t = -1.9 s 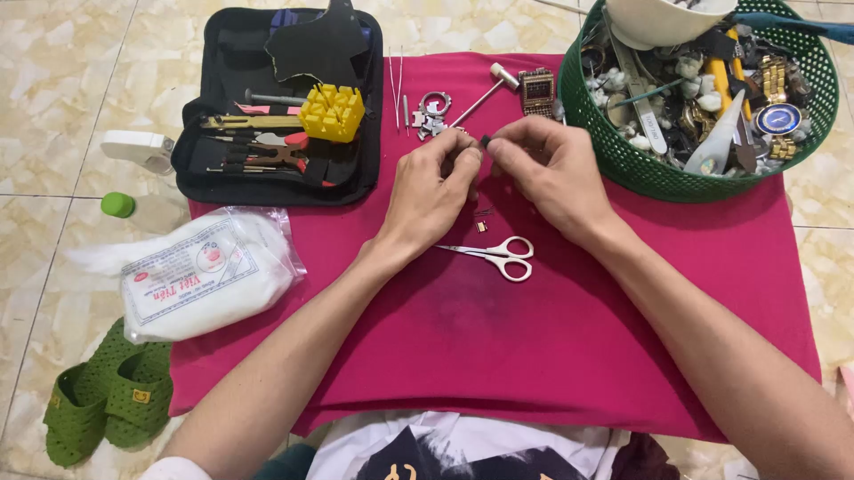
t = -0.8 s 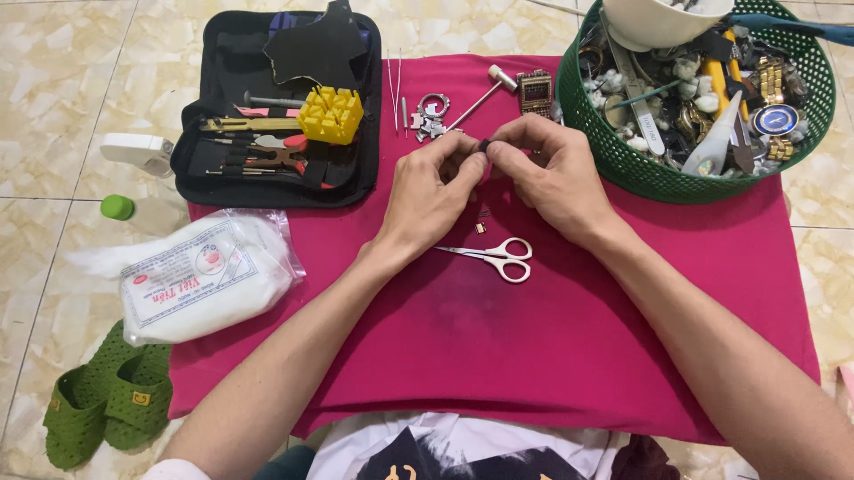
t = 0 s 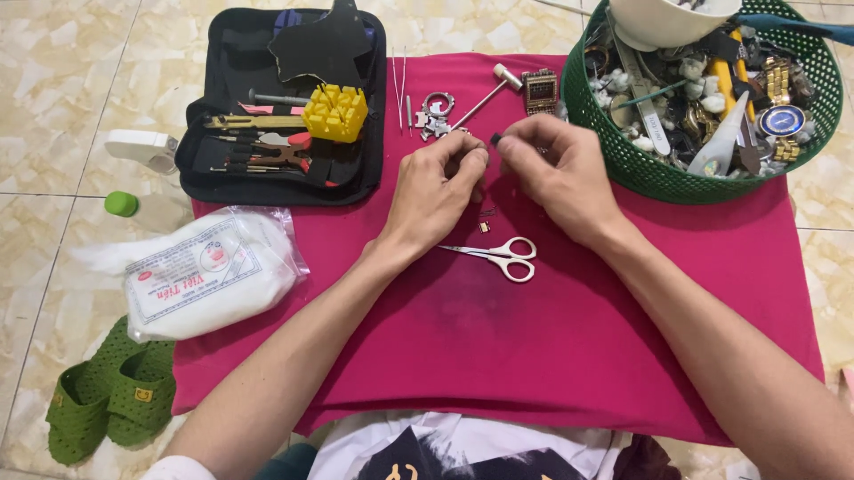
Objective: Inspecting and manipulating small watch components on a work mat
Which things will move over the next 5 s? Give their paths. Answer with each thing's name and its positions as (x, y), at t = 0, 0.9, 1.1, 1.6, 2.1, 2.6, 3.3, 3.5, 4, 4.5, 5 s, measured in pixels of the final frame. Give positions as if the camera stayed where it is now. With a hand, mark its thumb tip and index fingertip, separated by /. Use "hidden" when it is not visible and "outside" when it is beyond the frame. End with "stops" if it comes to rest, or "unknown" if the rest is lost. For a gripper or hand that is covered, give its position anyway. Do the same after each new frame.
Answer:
small black sandpaper piece: (495, 139) (503, 129) (507, 128) (516, 121) (516, 120) (514, 123) (511, 126) (493, 142) (497, 138) (497, 136) (489, 139)
thin metal watch pin: hidden hidden hidden (487, 213) (486, 210) (486, 208) (477, 183) (475, 175) (468, 156) (460, 153) (457, 152)
left hand: (479, 155)/(490, 165) (475, 155)/(482, 166) (473, 158)/(477, 163) (460, 156)/(460, 152) (486, 220)/(483, 198) (482, 201)/(484, 196) (493, 176)/(491, 172) (481, 150)/(483, 152) (494, 156)/(490, 155) (483, 149)/(488, 151) (480, 146)/(486, 146)
right hand: (506, 144)/(498, 143) (499, 144)/(493, 142) (507, 140)/(500, 139) (525, 129)/(516, 130) (524, 127)/(517, 129) (521, 127)/(516, 130) (520, 131)/(513, 133) (504, 148)/(498, 149) stops

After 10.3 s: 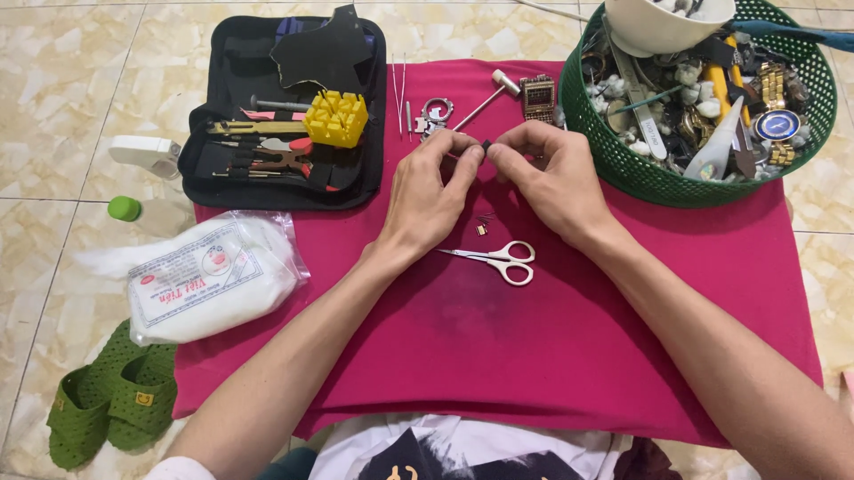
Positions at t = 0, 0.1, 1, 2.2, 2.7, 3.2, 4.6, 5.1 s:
right hand: (495, 150)/(489, 150) (501, 142)/(496, 143) (497, 149)/(491, 147) (499, 152)/(491, 147) (501, 150)/(492, 140) (500, 149)/(493, 147) (499, 156)/(508, 139) (505, 149)/(508, 139)

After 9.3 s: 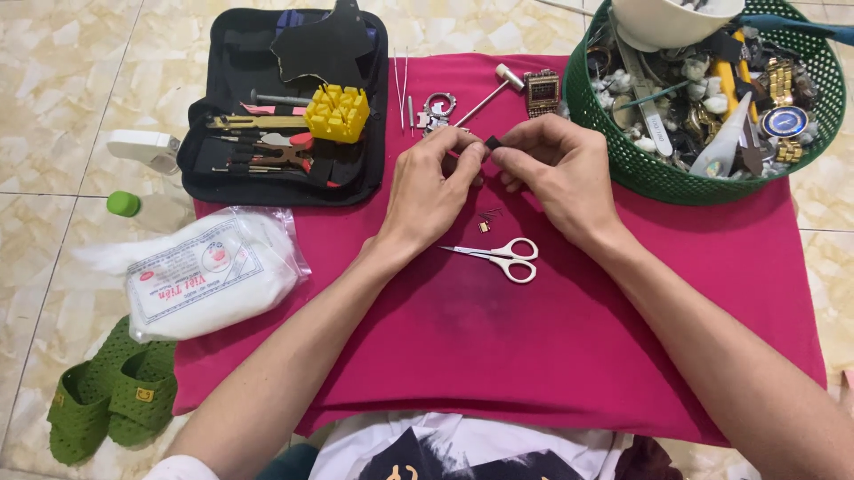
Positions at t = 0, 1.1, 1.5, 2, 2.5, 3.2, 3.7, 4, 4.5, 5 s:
left hand: (475, 145)/(486, 153) (479, 152)/(481, 166) (476, 149)/(483, 163) (475, 146)/(483, 162) (474, 147)/(483, 166) (474, 147)/(483, 166) (475, 146)/(482, 166) (474, 145)/(482, 165) (489, 158)/(484, 161) (481, 156)/(479, 153)

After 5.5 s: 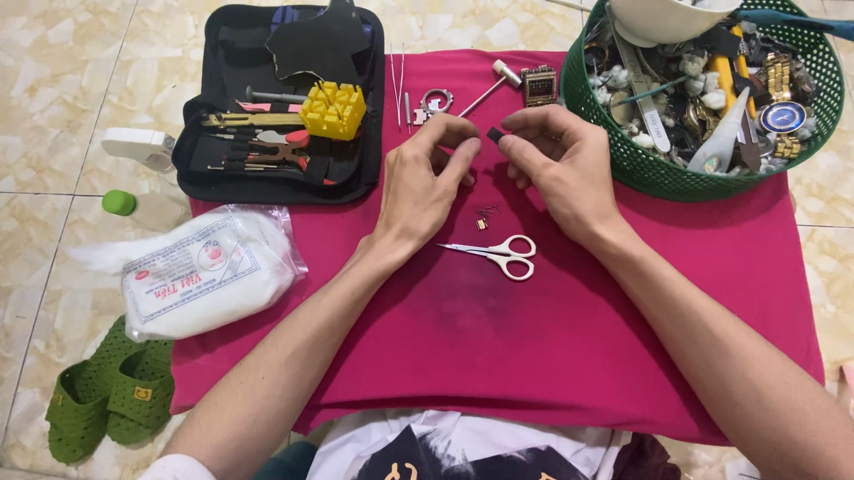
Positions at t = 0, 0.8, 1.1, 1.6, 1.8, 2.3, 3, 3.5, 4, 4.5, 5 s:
left hand: (474, 145)/(478, 136) (482, 150)/(478, 132) (481, 150)/(485, 146) (474, 148)/(476, 150) stops
right hand: (506, 142)/(502, 122) (499, 151)/(492, 138) (499, 147)/(494, 135) (495, 151)/(493, 142) (495, 154)/(490, 149) (500, 146)/(493, 144) (497, 147)/(491, 143) (495, 147)/(490, 142) (502, 140)/(495, 135) (499, 146)/(491, 142) (498, 149)/(490, 143)

